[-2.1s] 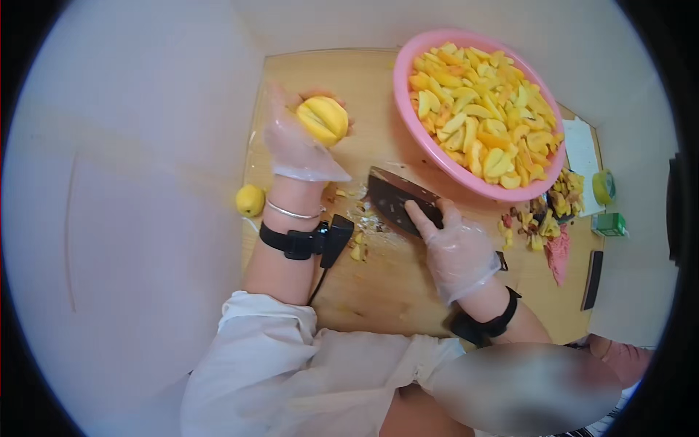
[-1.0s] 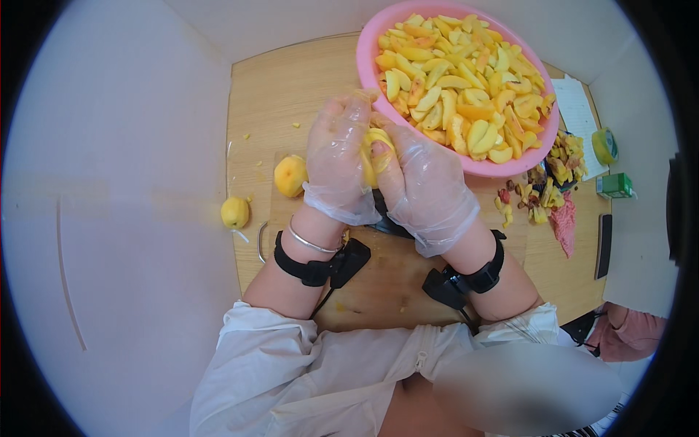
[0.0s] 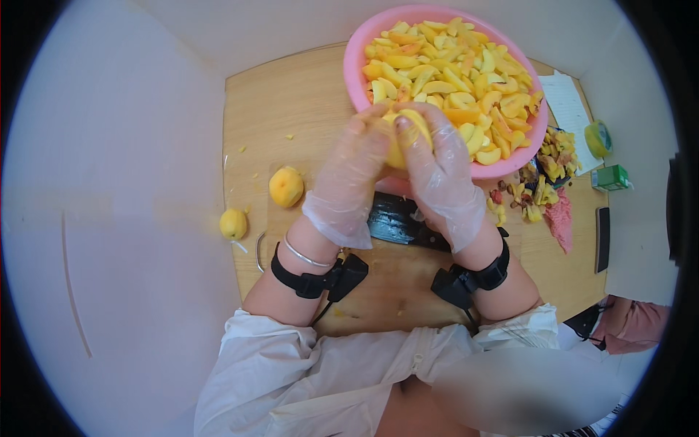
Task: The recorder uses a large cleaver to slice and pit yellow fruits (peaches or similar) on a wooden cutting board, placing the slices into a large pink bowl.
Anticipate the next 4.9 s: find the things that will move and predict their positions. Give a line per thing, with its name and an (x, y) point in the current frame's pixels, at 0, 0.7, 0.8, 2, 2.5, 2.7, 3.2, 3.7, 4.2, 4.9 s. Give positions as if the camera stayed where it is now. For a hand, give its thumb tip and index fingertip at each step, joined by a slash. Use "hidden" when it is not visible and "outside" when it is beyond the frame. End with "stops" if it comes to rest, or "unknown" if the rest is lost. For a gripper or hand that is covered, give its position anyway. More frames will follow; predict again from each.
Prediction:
large black cleaver: (399, 221) (399, 221) (399, 221) (399, 221) (383, 210) (382, 178) (277, 184) (283, 177) (284, 176) (302, 173)
peeled yellow peach: (402, 138) (396, 139) (396, 139) (318, 128) (273, 131) (247, 137) (237, 139) (236, 141) (242, 141) (273, 141)
left hand: (368, 115)/(391, 103) (390, 143)/(392, 112) (390, 137)/(390, 108) (283, 105)/(312, 101) (236, 106)/(255, 105) (205, 115)/(235, 108) (190, 124)/(227, 108) (190, 119)/(228, 108) (200, 118)/(237, 114) (219, 113)/(276, 115)
right hand: (397, 126)/(397, 114) (407, 129)/(403, 116) (409, 124)/(403, 116) (440, 148)/(437, 121) (433, 246)/(422, 203) (434, 219)/(431, 195) (395, 217)/(375, 192) (395, 214)/(375, 190) (389, 213)/(363, 182) (389, 223)/(363, 187)

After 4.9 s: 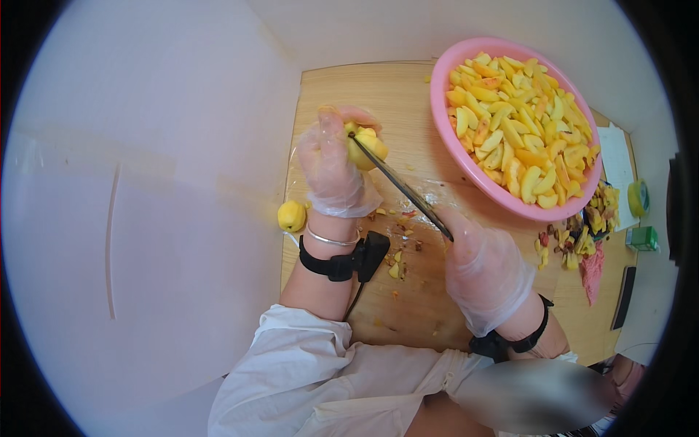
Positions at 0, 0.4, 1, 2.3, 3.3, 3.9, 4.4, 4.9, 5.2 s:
large black cleaver: (404, 187) (408, 185) (406, 184) (411, 184) (408, 186) (432, 184) (455, 169) (531, 130) (589, 125)
peeled yellow peach: (365, 146) (373, 148) (377, 147) (379, 148) (382, 141) (383, 143) (385, 141) (414, 141) (437, 142)
left hand: (318, 107)/(370, 122) (324, 102)/(373, 118) (358, 108)/(386, 120) (334, 111)/(378, 119) (351, 112)/(378, 117) (367, 113)/(392, 119) (365, 109)/(390, 111) (395, 119)/(418, 113) (437, 129)/(445, 118)
right hand: (454, 246)/(441, 209) (451, 244)/(440, 206) (457, 238)/(442, 209) (446, 243)/(439, 203) (443, 245)/(434, 199) (460, 237)/(458, 193) (471, 221)/(481, 169) (532, 172)/(550, 125) (581, 150)/(595, 116)

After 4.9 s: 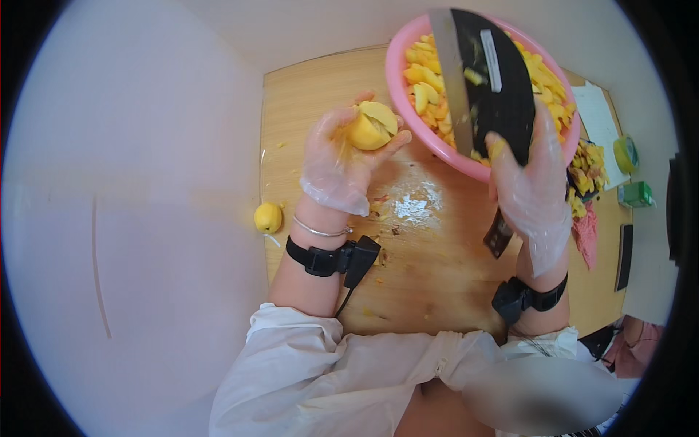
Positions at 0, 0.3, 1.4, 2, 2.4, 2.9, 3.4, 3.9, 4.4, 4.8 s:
large black cleaver: (486, 93) (547, 77) (354, 153) (343, 180) (343, 182) (342, 188) (339, 185) (340, 182) (368, 159) (360, 164)
peeled yellow peach: (371, 126) (395, 122) (300, 140) (273, 146) (272, 149) (275, 154) (289, 149) (304, 148) (316, 141) (319, 147)
left hand: (348, 106)/(373, 97) (391, 110)/(401, 97) (270, 118)/(285, 116) (229, 134)/(260, 127) (236, 130)/(267, 130) (223, 135)/(271, 134) (236, 121)/(283, 129) (272, 109)/(290, 126) (278, 106)/(313, 111) (270, 107)/(316, 120)
right hand: (499, 139)/(512, 86) (552, 109)/(563, 72) (427, 194)/(399, 157) (417, 212)/(373, 179) (418, 212)/(377, 182) (415, 223)/(378, 200) (401, 224)/(374, 190) (405, 216)/(380, 191) (422, 201)/(400, 169) (419, 214)/(387, 164)

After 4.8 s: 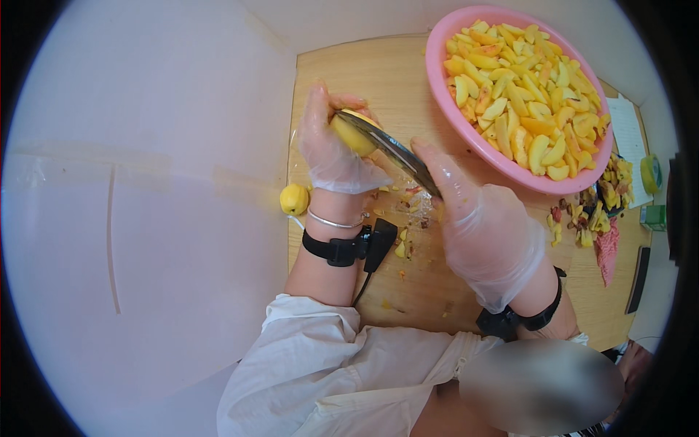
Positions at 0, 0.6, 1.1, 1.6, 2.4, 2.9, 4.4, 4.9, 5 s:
large black cleaver: (398, 152) (375, 160) (387, 154) (404, 157) (426, 161) (392, 152) (423, 157) (453, 200) (453, 200)
peeled yellow peach: (354, 131) (353, 135) (351, 134) (352, 136) (353, 139) (363, 131) (337, 124) (398, 143) (413, 149)
left hand: (305, 85)/(352, 103) (310, 86)/(338, 111) (299, 89)/(340, 109) (296, 87)/(344, 103) (297, 90)/(349, 96) (313, 96)/(353, 104) (297, 92)/(324, 94) (357, 88)/(410, 93) (373, 88)/(434, 99)
right hand: (453, 209)/(426, 154) (433, 212)/(411, 174) (439, 204)/(417, 173) (456, 202)/(434, 158) (466, 211)/(463, 148) (461, 206)/(434, 172) (456, 196)/(433, 158) (418, 196)/(432, 141) (422, 183)/(435, 131)

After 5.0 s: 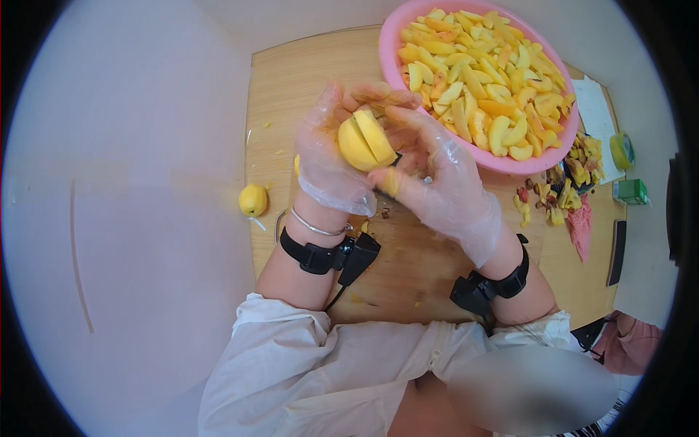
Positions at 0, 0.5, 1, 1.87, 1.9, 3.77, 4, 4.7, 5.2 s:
large black cleaver: (398, 164) (398, 164) (398, 164) (379, 163) (376, 161) (334, 151) (328, 155) (328, 167) (335, 157)
peeled yellow peach: (365, 140) (398, 123) (395, 119) (293, 100) (287, 100) (253, 126) (255, 125) (268, 131) (285, 123)
left hand: (320, 80)/(384, 87) (386, 96)/(398, 89) (387, 99)/(396, 80) (252, 83)/(283, 76) (247, 83)/(278, 76) (219, 92)/(235, 104) (218, 93)/(237, 103) (226, 92)/(262, 109) (247, 78)/(277, 100)
right hand: (375, 174)/(387, 119) (412, 126)/(402, 112) (460, 96)/(469, 84) (422, 201)/(410, 167) (421, 197)/(410, 168) (413, 189)/(398, 171) (418, 193)/(394, 174) (401, 214)/(375, 173) (410, 197)/(381, 166)

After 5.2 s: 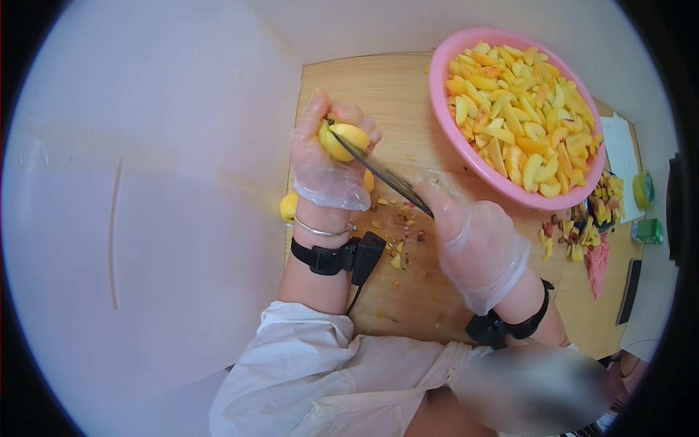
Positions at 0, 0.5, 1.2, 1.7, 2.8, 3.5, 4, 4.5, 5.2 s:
large black cleaver: (388, 178) (391, 173) (385, 173) (388, 170) (403, 164) (378, 183) (402, 176) (431, 172) (482, 135)
peeled yellow peach: (343, 140) (352, 145) (350, 142) (353, 139) (355, 133) (358, 136) (355, 130) (358, 137) (419, 178)
left hand: (310, 92)/(339, 117) (305, 98)/(346, 118) (312, 100)/(339, 115) (312, 101)/(344, 116) (305, 94)/(352, 103) (318, 105)/(349, 113) (336, 101)/(348, 111) (343, 98)/(355, 107) (429, 181)/(438, 172)
right hand: (448, 222)/(426, 191) (446, 224)/(431, 191) (439, 221)/(419, 193) (441, 223)/(423, 189) (444, 219)/(430, 181) (431, 235)/(409, 197) (442, 227)/(432, 188) (468, 220)/(465, 162) (495, 171)/(501, 125)

